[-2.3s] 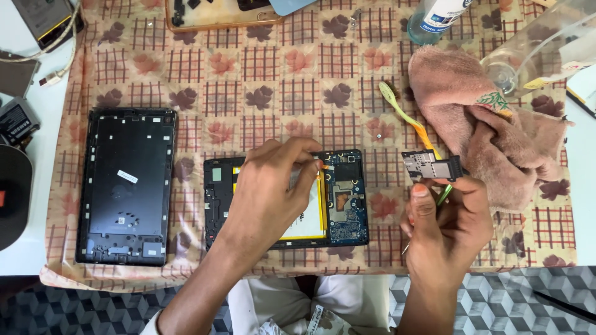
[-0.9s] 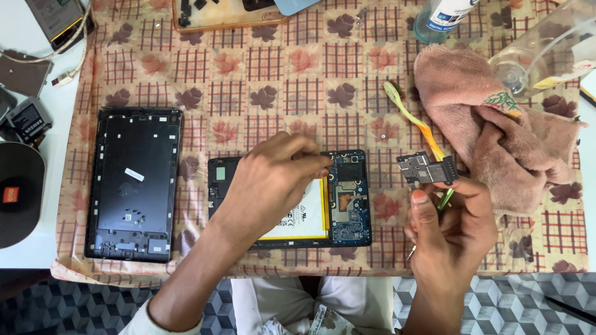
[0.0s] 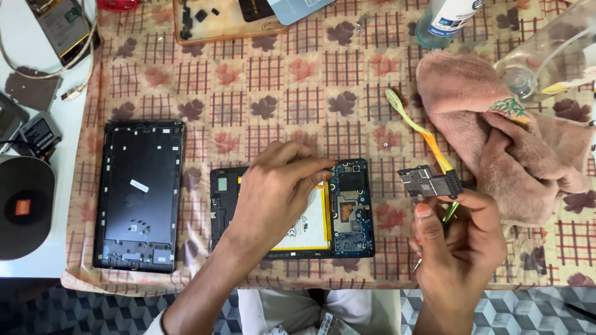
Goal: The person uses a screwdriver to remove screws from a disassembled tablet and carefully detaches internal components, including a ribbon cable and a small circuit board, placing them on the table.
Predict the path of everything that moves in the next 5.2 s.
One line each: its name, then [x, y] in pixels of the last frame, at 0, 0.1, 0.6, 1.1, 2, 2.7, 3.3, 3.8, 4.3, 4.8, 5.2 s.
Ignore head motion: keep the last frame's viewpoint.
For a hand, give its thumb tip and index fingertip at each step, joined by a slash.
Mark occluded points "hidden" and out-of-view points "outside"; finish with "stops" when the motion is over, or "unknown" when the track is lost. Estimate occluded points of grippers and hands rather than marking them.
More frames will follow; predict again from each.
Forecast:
small black and silver board plate: [421, 181] [420, 182] [420, 182] [416, 183] [417, 180] [420, 170] [413, 168] [406, 176] stops
green and black screwdriver: [448, 214] [448, 215] [448, 216] [442, 215] [447, 217] [445, 222] [451, 219] [454, 220] [452, 224] [450, 227] [445, 229]
left hand: [326, 176]/[328, 164] [325, 177]/[327, 168] [325, 176]/[327, 171] [324, 172]/[322, 163] [313, 181]/[325, 178] [322, 186]/[324, 190] [315, 183]/[331, 180] [332, 177]/[334, 168] [330, 179]/[333, 165] [330, 184]/[334, 167] [329, 189]/[336, 168]
right hand: [422, 210]/[446, 200] [423, 209]/[442, 204] [422, 210]/[440, 203] [419, 210]/[439, 201] [418, 210]/[439, 198] [411, 208]/[435, 187] [411, 210]/[438, 192] [419, 207]/[441, 202] [416, 213]/[438, 207] [413, 218]/[435, 208] [410, 220]/[428, 211]

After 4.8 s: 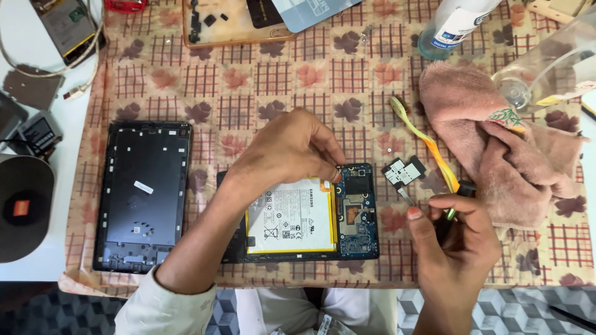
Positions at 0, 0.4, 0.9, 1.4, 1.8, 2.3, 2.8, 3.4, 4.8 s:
green and black screwdriver: [448, 220] [445, 222] [409, 219] [371, 193] [367, 196] [361, 193] [383, 194] [413, 204] [424, 207]
left hand: [336, 180]/[339, 164] [334, 185]/[341, 165] [316, 185]/[320, 182] [319, 195]/[318, 194] [321, 197]/[321, 190] [313, 201]/[324, 187] [320, 209]/[321, 194] [322, 212]/[322, 195] [323, 203]/[326, 182]
right hand: [413, 213]/[434, 203] [411, 214]/[428, 206] [382, 216]/[380, 197] [368, 211]/[339, 181] [364, 214]/[333, 185] [360, 215]/[338, 186] [388, 224]/[376, 156] [378, 180]/[367, 186] [386, 186]/[388, 180]

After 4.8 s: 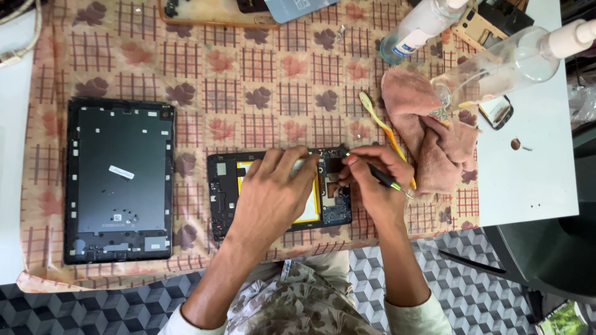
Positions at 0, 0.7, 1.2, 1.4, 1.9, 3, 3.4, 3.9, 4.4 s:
green and black screwdriver: [382, 177] [410, 197] [410, 194] [408, 193] [387, 191] [345, 179] [347, 175] [339, 176] [385, 172]
left hand: [308, 177]/[311, 158] [317, 173]/[315, 171] [317, 168]/[315, 166] [319, 170]/[317, 167] [316, 170]/[313, 168] [303, 175]/[307, 165] [314, 181]/[313, 172] [317, 188]/[317, 173] [322, 190]/[318, 177]
right hand: [353, 160]/[353, 155] [401, 168]/[382, 185] [400, 164]/[381, 184] [397, 163]/[379, 183] [358, 167]/[361, 181] [325, 194]/[336, 191] [323, 193]/[329, 191] [328, 193]/[333, 191] [350, 175]/[357, 183]

